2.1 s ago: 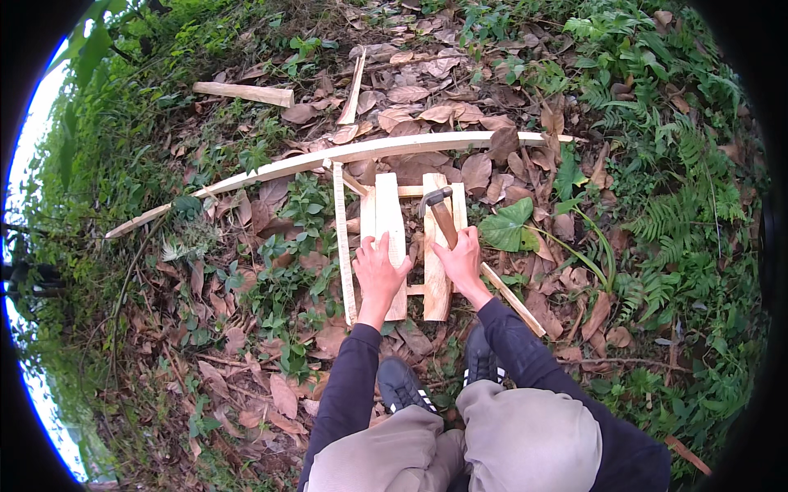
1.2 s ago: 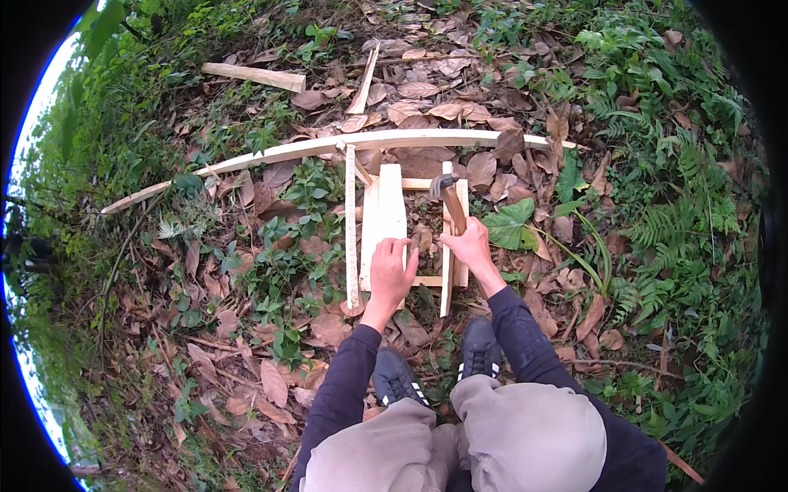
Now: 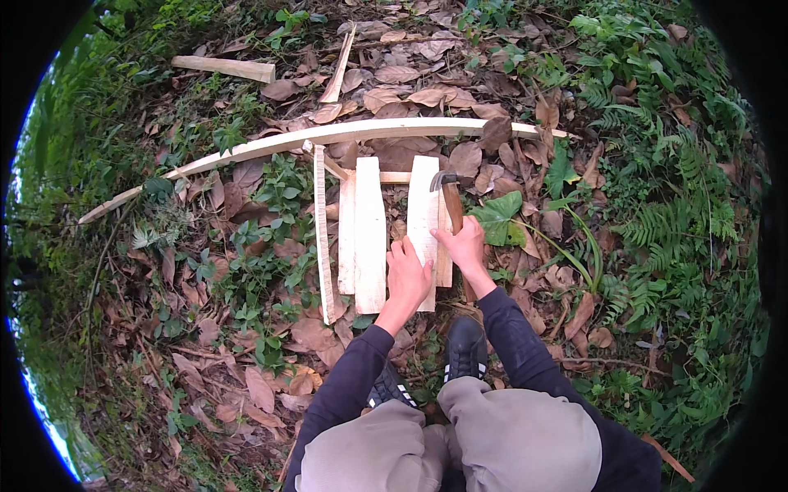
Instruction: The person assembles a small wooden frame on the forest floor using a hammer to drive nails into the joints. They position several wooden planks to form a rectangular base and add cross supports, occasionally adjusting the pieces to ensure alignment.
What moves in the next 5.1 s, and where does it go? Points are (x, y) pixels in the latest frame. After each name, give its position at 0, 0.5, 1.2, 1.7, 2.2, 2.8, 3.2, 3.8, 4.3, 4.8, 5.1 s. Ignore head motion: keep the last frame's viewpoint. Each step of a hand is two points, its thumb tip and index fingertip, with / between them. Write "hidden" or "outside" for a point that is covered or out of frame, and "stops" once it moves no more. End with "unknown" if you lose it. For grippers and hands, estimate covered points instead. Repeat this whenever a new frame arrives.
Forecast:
claw hammer with wooden handle: (454, 212) (436, 202) (416, 203) (417, 210) (416, 215) (501, 282) (465, 245) (482, 257) (496, 276) (491, 255) (478, 266)
short thin wooden stick: (499, 298) (499, 298) (499, 298) (499, 298) (499, 298) (497, 291) (444, 252) (416, 323) (297, 357) stops
left hand: (427, 264)/(405, 238) (387, 241)/(351, 221) (386, 251)/(339, 235) (391, 253)/(345, 235) (393, 257)/(356, 236) (424, 308)/(419, 303) (442, 311)/(435, 297) (403, 374)/(402, 360) (351, 412)/(347, 405) (369, 397)/(371, 391) (365, 376)/(366, 373)
right hand: (435, 233)/(451, 225) (430, 231)/(444, 216) (406, 233)/(432, 219) (407, 235)/(432, 222) (414, 235)/(435, 230) (498, 306)/(511, 297) (443, 268)/(458, 262) (467, 241)/(471, 252) (477, 245)/(475, 248) (477, 245)/(482, 267) (465, 274)/(481, 289)

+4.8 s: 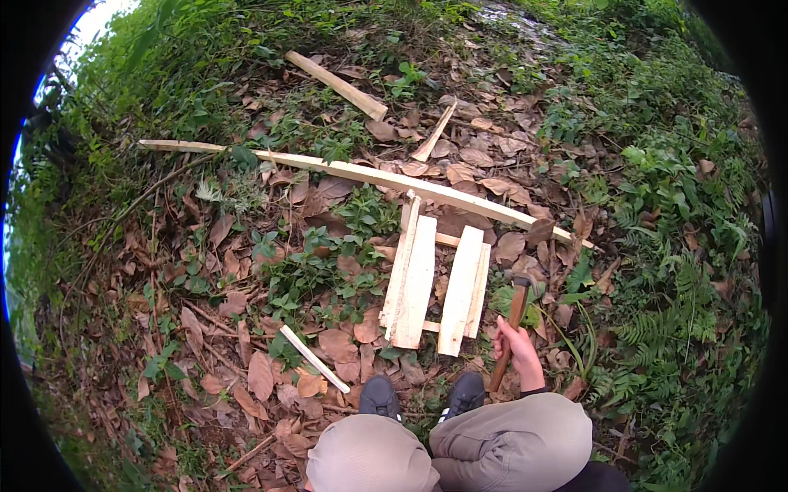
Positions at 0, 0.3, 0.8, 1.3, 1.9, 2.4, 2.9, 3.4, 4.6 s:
claw hammer with wooden handle: (511, 327) (495, 336) (492, 320) (457, 312) (504, 253) (482, 247) (519, 252) (550, 295) (511, 289)
left hand: (360, 421)/(361, 418) (363, 401)/(363, 400) (356, 407)/(355, 406) (377, 406)/(377, 406) (441, 389)/(434, 388) (436, 392)/(431, 391) (482, 324)/(475, 322) (483, 268)/(483, 267) (485, 284)/(487, 276)
right hand: (502, 317)/(500, 335) (482, 339)/(492, 355) (482, 329)/(482, 342) (457, 323)/(461, 328) (500, 269)/(509, 268) (488, 267)/(490, 263) (509, 269)/(517, 267) (541, 288)/(528, 289) (487, 292)/(493, 304)

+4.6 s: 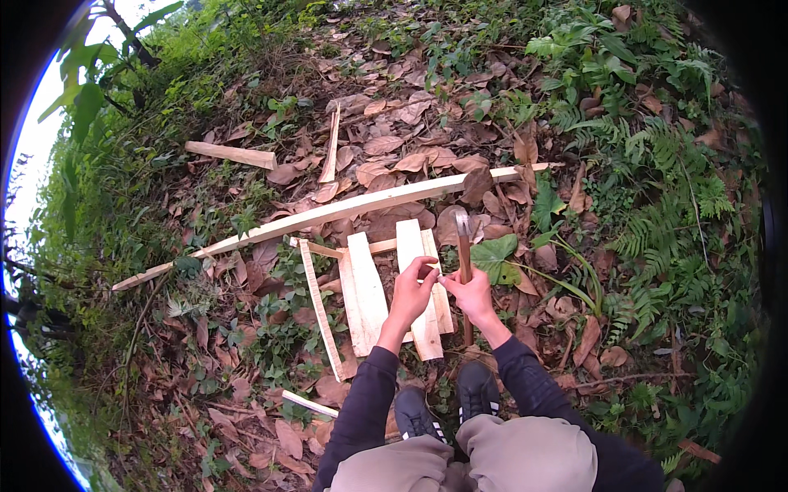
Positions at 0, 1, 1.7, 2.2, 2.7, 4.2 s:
claw hammer with wooden handle: (465, 262) (455, 262) (446, 272) (456, 272) (454, 272) (450, 269)
left hand: (434, 272)/(433, 262) (425, 269)/(427, 266) (412, 269)/(409, 271) (409, 269)/(407, 272) (409, 271)/(407, 272) (418, 282)/(414, 281)
right hand: (441, 278)/(455, 285) (434, 268)/(446, 273) (435, 286)/(443, 282) (438, 284)/(446, 283) (438, 284)/(444, 284) (426, 284)/(437, 278)

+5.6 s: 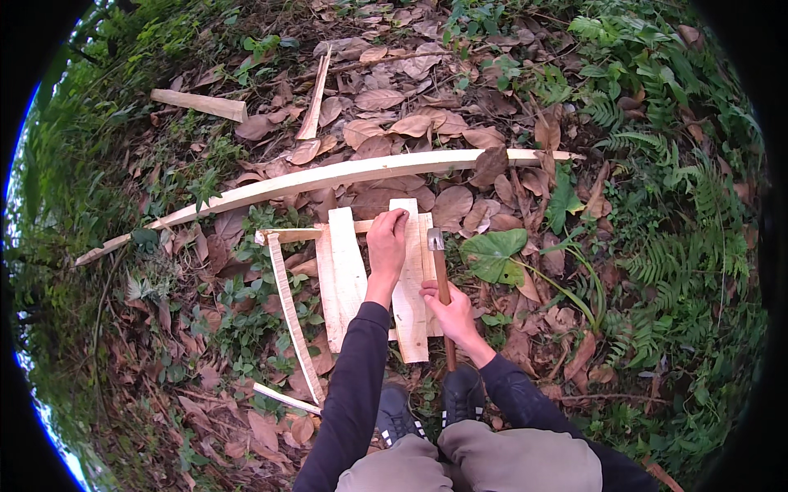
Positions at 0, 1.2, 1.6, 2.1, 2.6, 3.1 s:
claw hammer with wooden handle: (442, 280) (442, 281) (452, 272) (453, 245) stops
right hand: (429, 297)/(426, 286) (429, 298)/(426, 287) (441, 281)/(441, 285) (454, 262)/(466, 262) stops

